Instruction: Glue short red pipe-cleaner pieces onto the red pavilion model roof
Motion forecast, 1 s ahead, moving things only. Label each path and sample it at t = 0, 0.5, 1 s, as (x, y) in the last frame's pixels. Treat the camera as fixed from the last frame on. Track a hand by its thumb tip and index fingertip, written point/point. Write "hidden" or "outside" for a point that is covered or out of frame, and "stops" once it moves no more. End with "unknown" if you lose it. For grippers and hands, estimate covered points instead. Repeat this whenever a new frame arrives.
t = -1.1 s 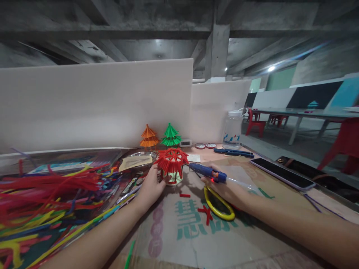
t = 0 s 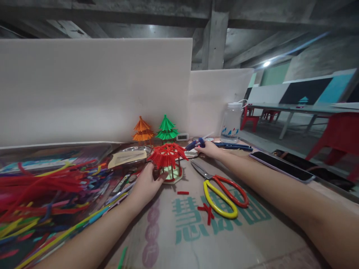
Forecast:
right hand: (195, 148)/(199, 150) (205, 149)/(206, 146) (186, 195)/(185, 198)

